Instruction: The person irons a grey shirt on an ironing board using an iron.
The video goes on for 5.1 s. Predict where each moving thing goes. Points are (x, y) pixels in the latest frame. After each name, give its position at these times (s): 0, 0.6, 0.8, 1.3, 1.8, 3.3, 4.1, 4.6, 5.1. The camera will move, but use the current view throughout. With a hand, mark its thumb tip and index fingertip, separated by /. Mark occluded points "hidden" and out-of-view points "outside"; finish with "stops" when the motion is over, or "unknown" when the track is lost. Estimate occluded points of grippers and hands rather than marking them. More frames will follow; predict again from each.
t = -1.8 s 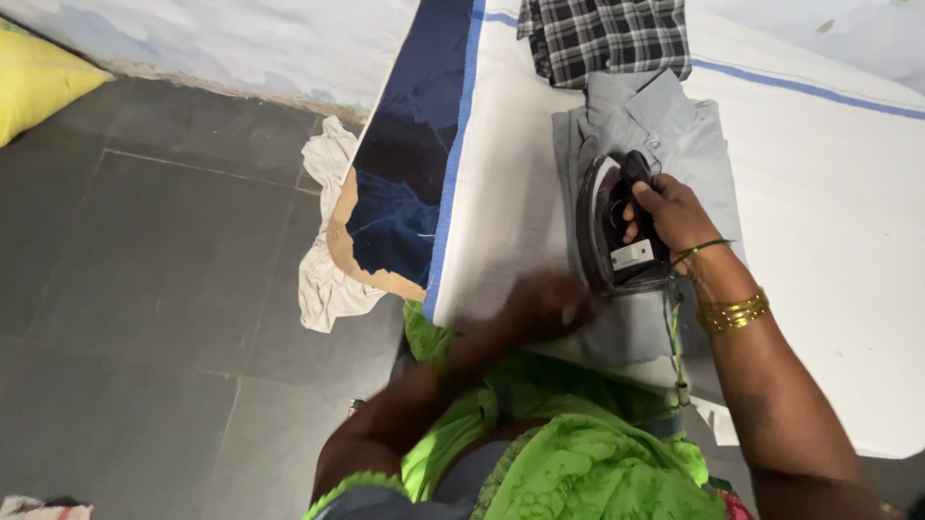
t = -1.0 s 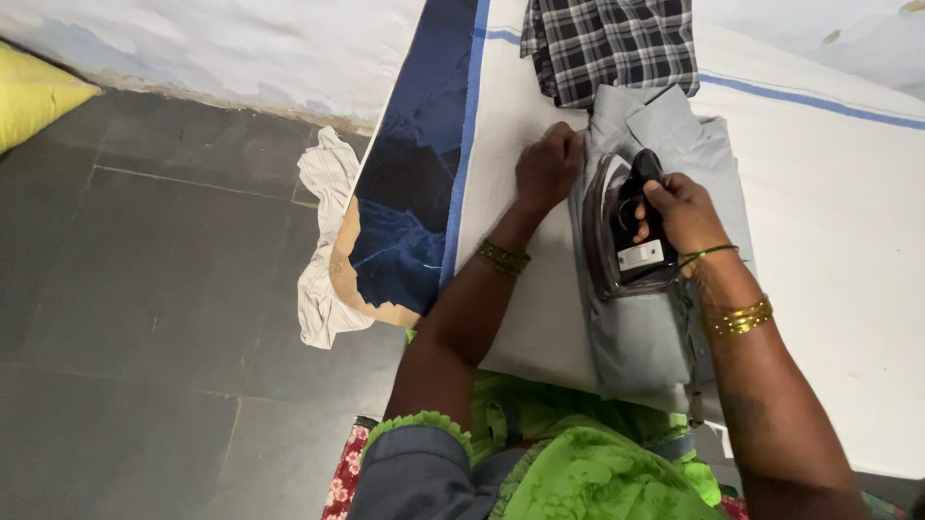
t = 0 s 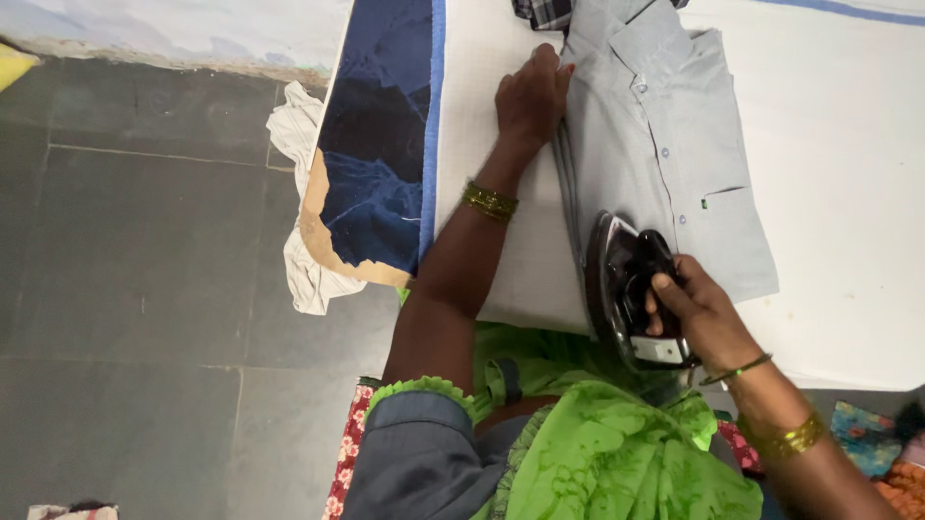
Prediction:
black and silver iron: (636, 293) (609, 186) (611, 186) (589, 150) (578, 225) (557, 175) (612, 275) (566, 236) (584, 267)
left hand: (570, 64)/(552, 68) (557, 81)/(543, 66) (623, 159)/(572, 105) (596, 148)/(569, 73) (577, 220)/(555, 150) (560, 157)/(551, 100) (584, 284)/(630, 231) (545, 225)/(565, 169) (576, 272)/(589, 210)
right hand: (654, 275)/(649, 283) (634, 140)/(617, 150) (722, 143)/(706, 140) (695, 170)/(715, 149) (663, 163)/(698, 128) (645, 170)/(658, 136) stops

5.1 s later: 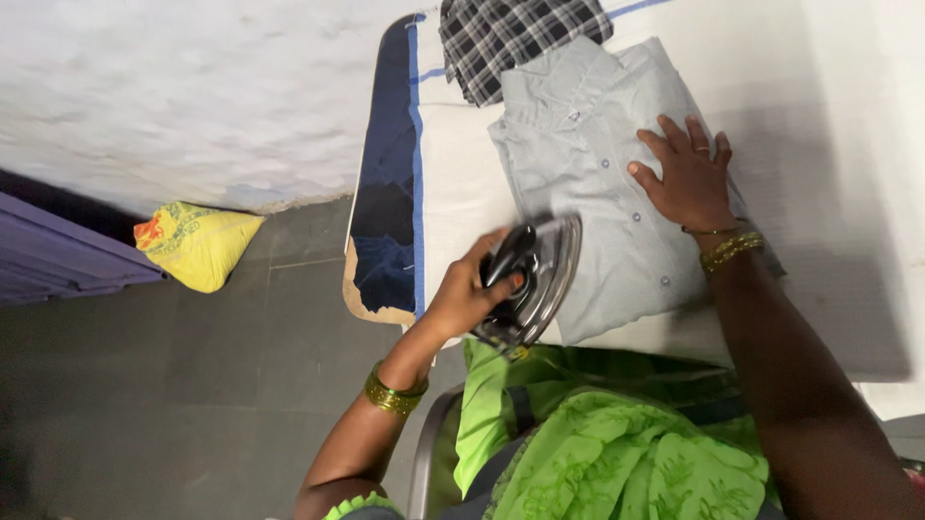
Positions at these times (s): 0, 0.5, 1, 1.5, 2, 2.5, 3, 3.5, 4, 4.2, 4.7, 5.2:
black and silver iron: (529, 282) (567, 221) (595, 225) (559, 202) (555, 201) (652, 228) (652, 256) (602, 187) (582, 168) (582, 170) (587, 216) (593, 231)
left hand: (522, 288)/(521, 232) (550, 185)/(534, 164) (581, 186)/(574, 167) (585, 302)/(581, 288) (611, 329)/(608, 306) (611, 329)/(610, 303) (556, 146)/(544, 145) (542, 100)/(533, 106) (540, 97)/(534, 105) stops
right hand: (632, 170)/(643, 135) (639, 167)/(650, 132) (644, 159)/(663, 131) (557, 191)/(568, 147) (550, 198)/(565, 134) (674, 221)/(681, 211) (656, 245)/(665, 243) (591, 164)/(606, 163) (572, 136)/(588, 138) (570, 142)/(590, 144) (574, 192)/(592, 192) (584, 205)/(606, 210)

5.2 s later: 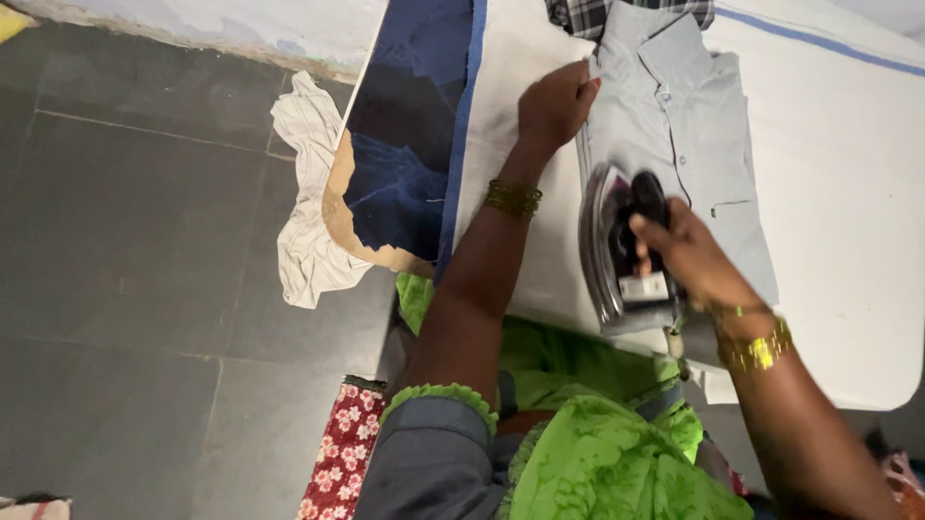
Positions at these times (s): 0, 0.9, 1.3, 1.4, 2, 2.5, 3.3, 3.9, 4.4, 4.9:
black and silver iron: (627, 248) (686, 333) (760, 245) (754, 224) (744, 223) (746, 309) (740, 219) (735, 290) (723, 202) (737, 302)
left hand: (597, 79)/(579, 89) (598, 85)/(578, 92) (610, 88)/(592, 63) (617, 94)/(606, 48) (641, 170)/(661, 122) (675, 174)/(686, 128) (670, 171)/(681, 115) (669, 167)/(681, 110) (662, 162)/(672, 109) (663, 162)/(668, 108)
right hand: (633, 222)/(645, 233) (711, 318)/(698, 313) (787, 217)/(785, 230) (779, 197)/(777, 211) (764, 185)/(759, 200) (757, 284)/(757, 293) (758, 173)/(757, 201) (750, 265)/(753, 272) (739, 161)/(749, 182) (755, 274)/(756, 294)

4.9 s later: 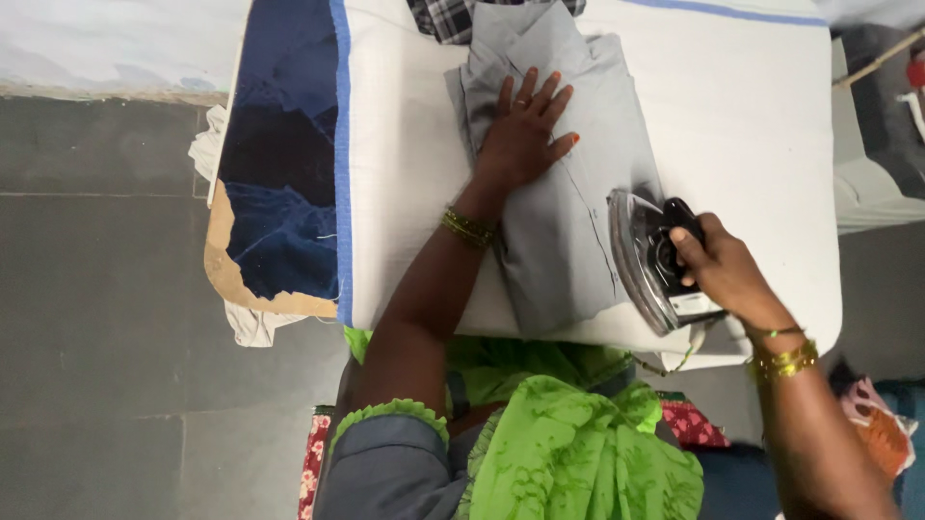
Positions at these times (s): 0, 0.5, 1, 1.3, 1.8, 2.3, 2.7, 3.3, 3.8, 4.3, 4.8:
black and silver iron: (662, 260) (635, 172) (661, 252) (660, 276) (633, 191) (654, 273) (636, 187) (643, 248) (612, 138) (622, 154) (654, 280)
left hand: (572, 139)/(565, 87) (574, 138)/(568, 89) (572, 133)/(567, 88) (586, 185)/(583, 144) (567, 256)/(568, 202) (547, 303)/(549, 248) stops
right hand: (670, 230)/(680, 248) (645, 126)/(652, 147) (671, 218)/(678, 240) (668, 242)/(681, 264) (637, 142)/(649, 167) (664, 241)/(673, 262) (645, 137)/(651, 158) (656, 219)/(661, 232) (627, 84)/(631, 108) (626, 105)/(639, 129) (659, 254)/(678, 268)

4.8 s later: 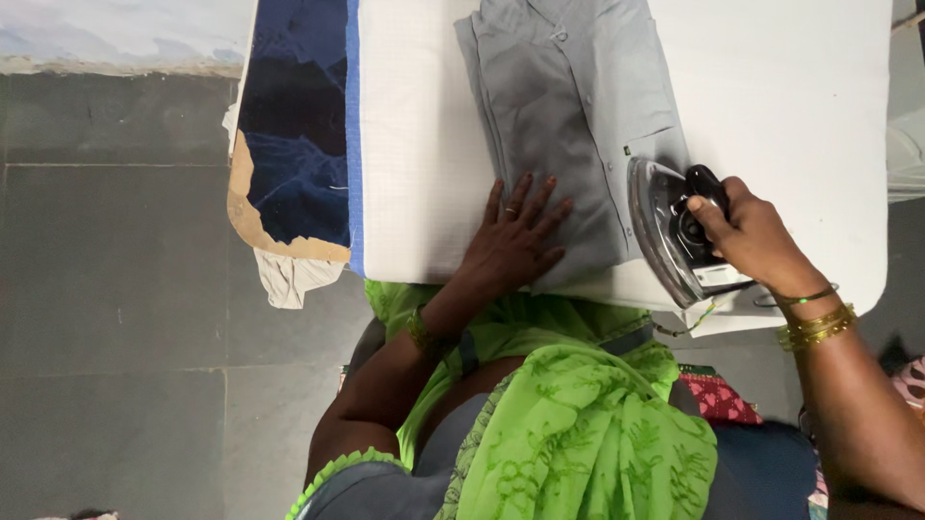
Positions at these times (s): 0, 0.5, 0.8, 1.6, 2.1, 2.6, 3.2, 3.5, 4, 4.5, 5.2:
black and silver iron: (684, 231) (646, 249) (580, 202) (525, 121) (540, 221) (500, 129) (537, 239) (517, 153) (531, 211) (610, 290) (656, 180)
left hand: (564, 251)/(567, 200) (539, 280)/(533, 263) (535, 278)/(525, 270) (531, 263)/(515, 261) (494, 230)/(494, 235) (476, 212)/(485, 217) (470, 216)/(483, 228) (479, 214)/(487, 227) (472, 210)/(480, 225) (511, 221)/(508, 214) (571, 246)/(567, 188)
right hand: (690, 203)/(713, 219) (665, 225)/(668, 234) (579, 156)/(584, 172) (525, 59)/(528, 84) (540, 179)/(541, 196) (491, 67)/(494, 89) (546, 207)/(543, 222) (521, 100)/(517, 119) (527, 172)/(528, 189) (632, 267)/(620, 278) (687, 125)/(672, 149)

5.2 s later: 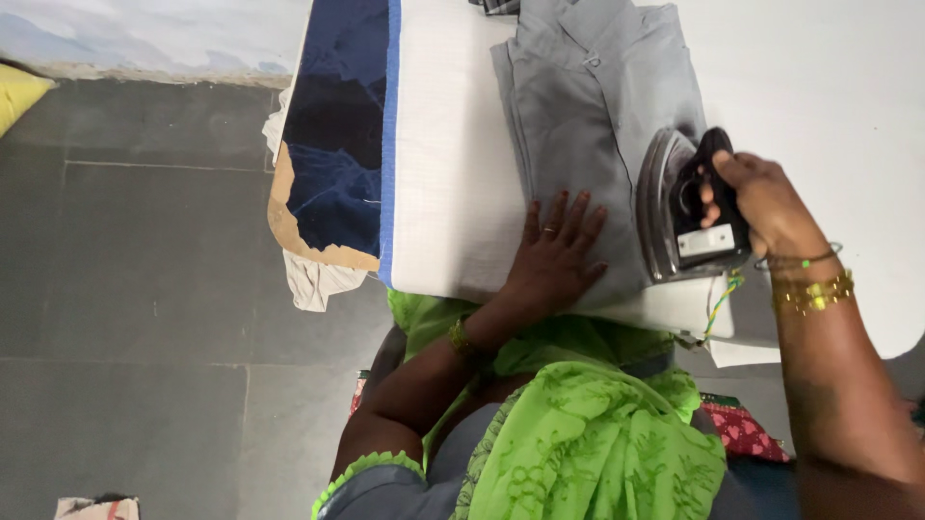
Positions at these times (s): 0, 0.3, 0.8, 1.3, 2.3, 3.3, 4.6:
black and silver iron: (689, 205) (698, 208) (691, 141) (702, 185) (791, 228) (641, 41) (628, 24)
folded grey shirt: (607, 149) (607, 149) (607, 149) (607, 149) (631, 144) (604, 159) (625, 172)
left hand: (602, 267)/(599, 211) (589, 276)/(586, 220) (577, 270)/(583, 222) (588, 271)/(597, 226) (605, 284)/(613, 276) (568, 208)/(561, 160) (531, 16)/outside
right hand: (722, 152)/(707, 175) (718, 185)/(734, 169) (703, 105)/(718, 89) (714, 154)/(744, 134) (802, 209)/(838, 203) outside outside

